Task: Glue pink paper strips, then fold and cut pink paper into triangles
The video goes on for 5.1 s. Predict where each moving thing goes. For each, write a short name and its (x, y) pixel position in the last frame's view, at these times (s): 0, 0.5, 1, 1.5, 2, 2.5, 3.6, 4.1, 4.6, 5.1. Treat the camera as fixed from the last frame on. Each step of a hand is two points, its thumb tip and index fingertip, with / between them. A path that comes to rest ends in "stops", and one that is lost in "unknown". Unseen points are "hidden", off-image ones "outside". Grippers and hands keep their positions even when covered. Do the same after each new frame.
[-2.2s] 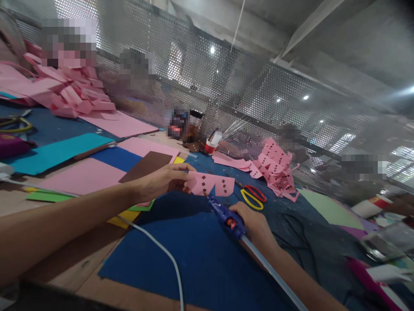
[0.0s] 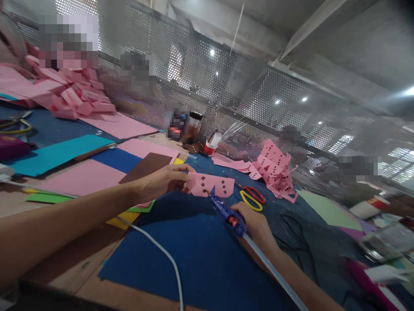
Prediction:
pink paper glasses with dark dots: (211, 184) (211, 184) (210, 184) (210, 184) (215, 190) (232, 190) (222, 180) (222, 183) (229, 190) (240, 204)
blue hot glue gun: (231, 219) (231, 220) (232, 220) (241, 212) (270, 210) (272, 206) (284, 193) (313, 204) (300, 207) (311, 215)
left hand: (195, 179)/(195, 177) (194, 179)/(195, 177) (194, 179)/(194, 178) (194, 180)/(195, 178) (204, 186)/(203, 183) (220, 184)/(217, 183) (215, 181)/(208, 177) (214, 181)/(211, 179) (219, 187)/(215, 186) (227, 200)/(224, 201)
right hand: (236, 222)/(229, 216) (236, 223)/(229, 216) (235, 222)/(228, 216) (243, 217)/(236, 208) (267, 214)/(261, 201) (264, 210)/(262, 199) (278, 203)/(282, 192) (307, 212)/(312, 208) (296, 211)/(301, 209) (274, 194)/(269, 191)

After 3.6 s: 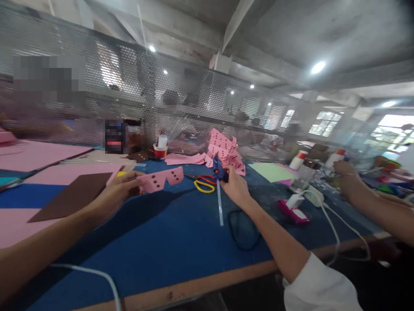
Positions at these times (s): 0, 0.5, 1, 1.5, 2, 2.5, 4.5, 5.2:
pink paper glasses with dark dots: (162, 179) (164, 181) (169, 185) (178, 193) (177, 199) (216, 143) hidden (224, 143)
blue hot glue gun: (219, 171) (250, 171) (246, 177) (250, 181) stops
left hand: (151, 181)/(147, 180) (152, 182)/(152, 181) (153, 186)/(154, 186) (161, 195)/(162, 196) (161, 197)/(166, 197) (160, 189)/(163, 175) (163, 192)/(167, 186) (162, 193)/(167, 186)
right hand: (222, 181)/(224, 171) (250, 179)/(254, 175) (246, 182)/(249, 179) (216, 175)/(213, 174) (200, 189)/(198, 190) (233, 146)/(232, 147) unknown

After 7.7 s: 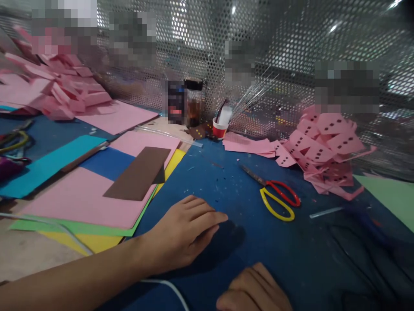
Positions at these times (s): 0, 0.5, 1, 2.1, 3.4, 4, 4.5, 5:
large pink paper sheet: (87, 199) (87, 199) (87, 199) (87, 199) (87, 199) (104, 202) (110, 201) (106, 203)
left hand: (215, 227)/(230, 221) (212, 222)/(224, 218) (191, 179)/(196, 167) (156, 173)/(149, 156) (151, 179)/(149, 159) (146, 178)/(143, 159) (140, 181)/(140, 163) (139, 183)/(140, 163)

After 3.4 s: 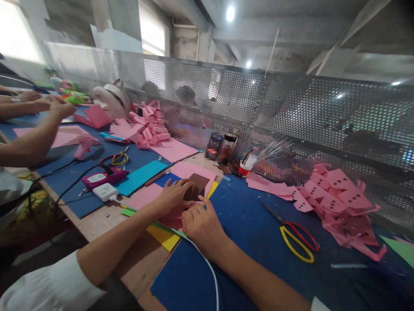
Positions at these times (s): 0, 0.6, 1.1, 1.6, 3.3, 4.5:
large pink paper sheet: (155, 200) (168, 209) (172, 209) (171, 210) (232, 193) (244, 235)
left hand: (195, 199)/(195, 184) (192, 198)/(190, 184) (189, 199)/(187, 186) (187, 201)/(187, 186) (215, 173)/(217, 172) (215, 198)/(220, 192)
right hand: (186, 216)/(187, 220) (189, 215)/(189, 216) (195, 209)/(192, 208) (184, 221)/(183, 220) (339, 240)/(333, 234) (303, 273)/(294, 268)

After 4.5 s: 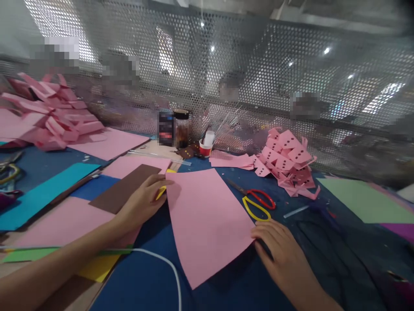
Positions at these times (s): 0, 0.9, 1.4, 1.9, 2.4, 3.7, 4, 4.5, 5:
large pink paper sheet: (207, 220) (209, 211) (209, 209) (210, 206) (208, 203) stops
left hand: (167, 193)/(174, 183) (175, 213)/(186, 211) (184, 221)/(183, 219) (196, 246)/(223, 238) (212, 253)/(228, 226) (212, 252)/(229, 229) stops
right hand: (260, 239)/(252, 237) (258, 238)/(255, 240) (258, 237)/(259, 246) (255, 237)/(261, 250) (255, 235)/(261, 247) (252, 241)/(258, 249) (254, 239)/(256, 242) (257, 236)/(257, 238) (254, 240)/(254, 229)

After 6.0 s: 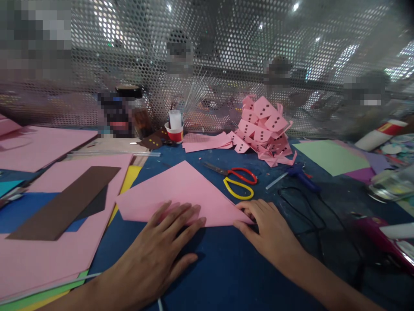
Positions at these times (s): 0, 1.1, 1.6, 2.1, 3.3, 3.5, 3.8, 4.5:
right hand: (239, 220)/(237, 212) (240, 219)/(237, 211) (239, 221)/(240, 210) (242, 223)/(243, 213) (246, 222)/(250, 218) (246, 222)/(250, 218) (246, 220)/(250, 217) (246, 221)/(243, 209)

